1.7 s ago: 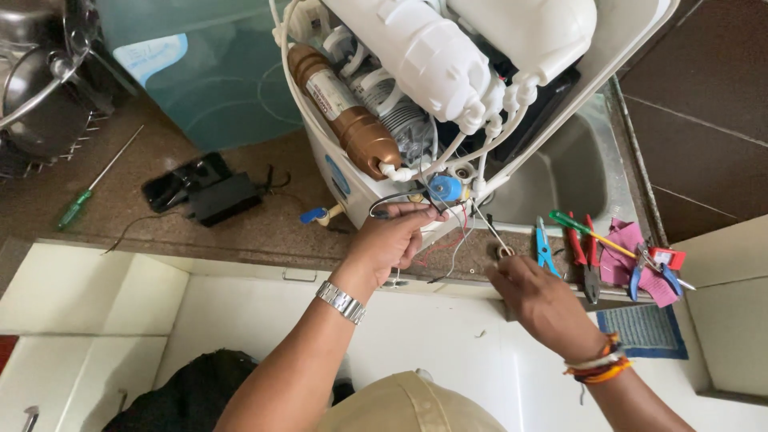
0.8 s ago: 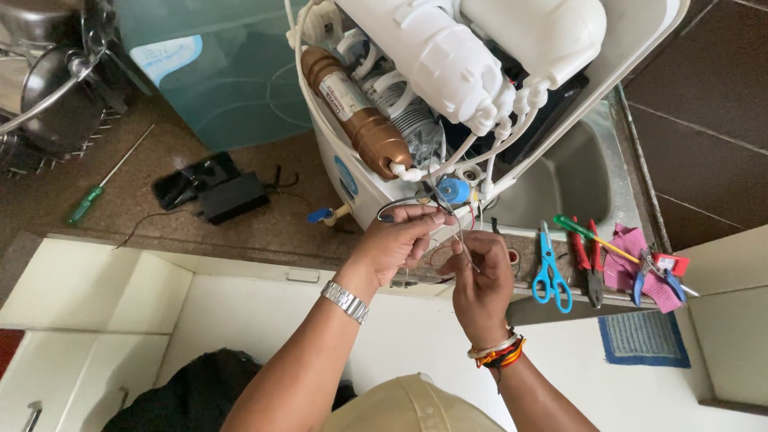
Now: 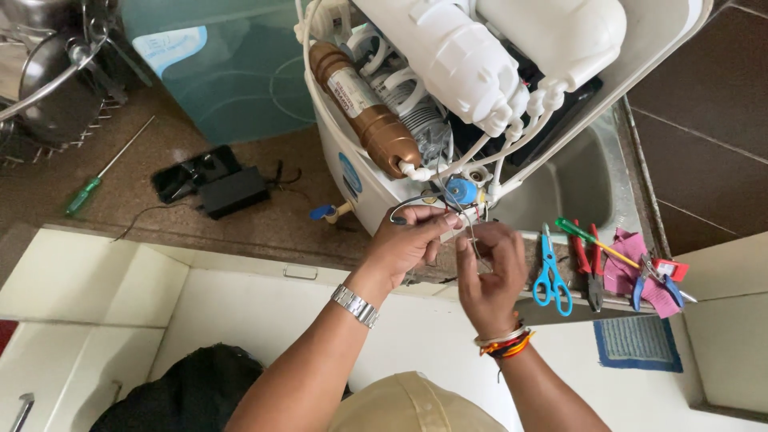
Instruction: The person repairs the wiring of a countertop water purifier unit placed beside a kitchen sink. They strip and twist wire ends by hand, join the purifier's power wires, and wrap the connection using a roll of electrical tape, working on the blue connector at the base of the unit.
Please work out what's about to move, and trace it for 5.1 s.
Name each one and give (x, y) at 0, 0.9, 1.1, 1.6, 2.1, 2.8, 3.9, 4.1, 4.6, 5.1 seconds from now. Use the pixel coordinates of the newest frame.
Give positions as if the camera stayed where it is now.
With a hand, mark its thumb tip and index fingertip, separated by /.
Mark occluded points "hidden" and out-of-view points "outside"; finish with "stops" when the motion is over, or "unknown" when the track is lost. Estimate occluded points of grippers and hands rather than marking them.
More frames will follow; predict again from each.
right hand: (461, 236)/(470, 232) (485, 228)/(472, 206) (481, 226)/(469, 210) (472, 222)/(471, 209) (473, 219)/(475, 202) (470, 221)/(472, 211) (467, 234)/(464, 222) (470, 225)/(472, 216) (473, 231)/(480, 219) (469, 226)/(465, 235)

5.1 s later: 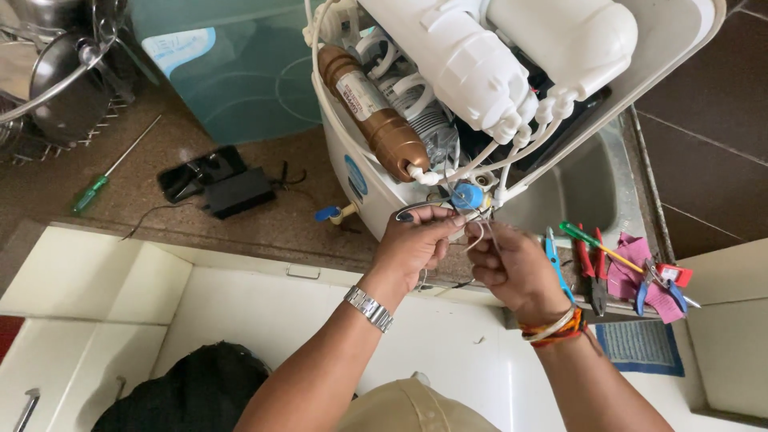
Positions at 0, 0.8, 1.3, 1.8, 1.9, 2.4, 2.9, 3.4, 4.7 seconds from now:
right hand: (471, 230)/(467, 238) (474, 241)/(472, 226) (487, 235)/(474, 216) (475, 240)/(470, 228) (472, 239)/(470, 227) (471, 235)/(474, 223) (480, 239)/(491, 226) (472, 239)/(472, 224) (479, 223)/(483, 235)

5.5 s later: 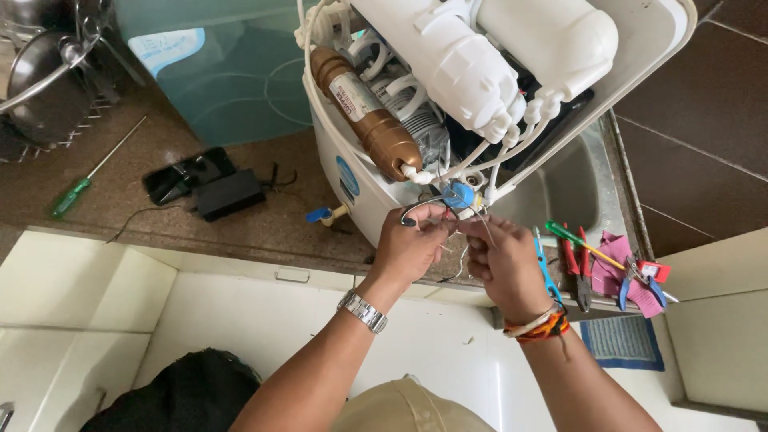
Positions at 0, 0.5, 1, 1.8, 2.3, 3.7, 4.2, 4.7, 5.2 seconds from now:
black electrical tape roll: hidden hidden hidden hidden hidden hidden hidden (541, 265) (524, 264)
left hand: (453, 221)/(456, 225) (448, 225)/(456, 225) (454, 221)/(457, 223) (455, 221)/(458, 223) (448, 225)/(454, 224) (451, 217)/(452, 223) (451, 228)/(447, 230) (448, 226)/(449, 225) (447, 214)/(440, 229)
right hand: (469, 228)/(468, 231) (474, 241)/(474, 230) (477, 226)/(472, 228) (470, 232)/(475, 225) (473, 240)/(471, 221) (471, 216)/(469, 208) (463, 226)/(458, 232) (457, 235)/(466, 214) (469, 229)/(466, 217)

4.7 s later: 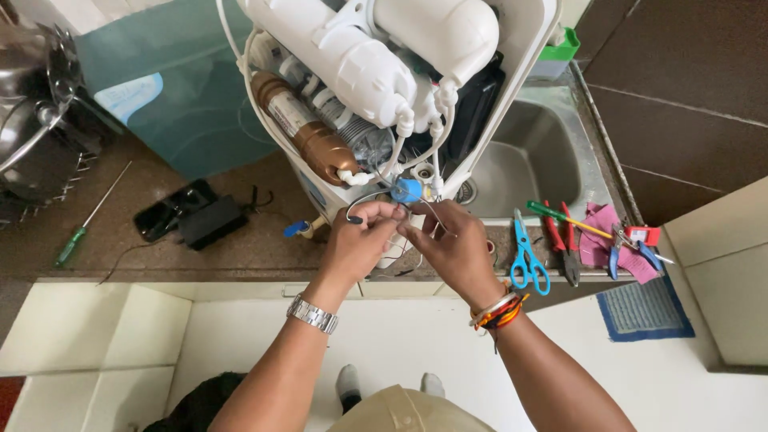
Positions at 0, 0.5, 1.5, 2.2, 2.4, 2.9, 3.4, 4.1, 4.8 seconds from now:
black electrical tape roll: (490, 247) (486, 248) (482, 248) (450, 298) (446, 303) (440, 300) (443, 296) (438, 240) (435, 242)
bunch of thin purifier wires: (402, 217) (403, 214) (403, 220) (409, 226) (409, 226) (409, 226) (409, 226) (420, 217) (412, 218)
left hand: (398, 223)/(402, 221) (396, 211)/(393, 227) (393, 221)/(395, 225) (329, 253)/(327, 241) (357, 275)/(308, 240) (431, 304)/(430, 291) (432, 286)/(427, 285) (395, 222)/(417, 206) (395, 230)/(401, 217)
right hand: (404, 230)/(412, 208) (419, 222)/(413, 211) (478, 262)/(482, 253) (458, 314)/(452, 309) (454, 319)/(447, 308) (444, 324)/(440, 309) (449, 311)/(446, 309) (470, 237)/(435, 236) (467, 225)/(434, 238)

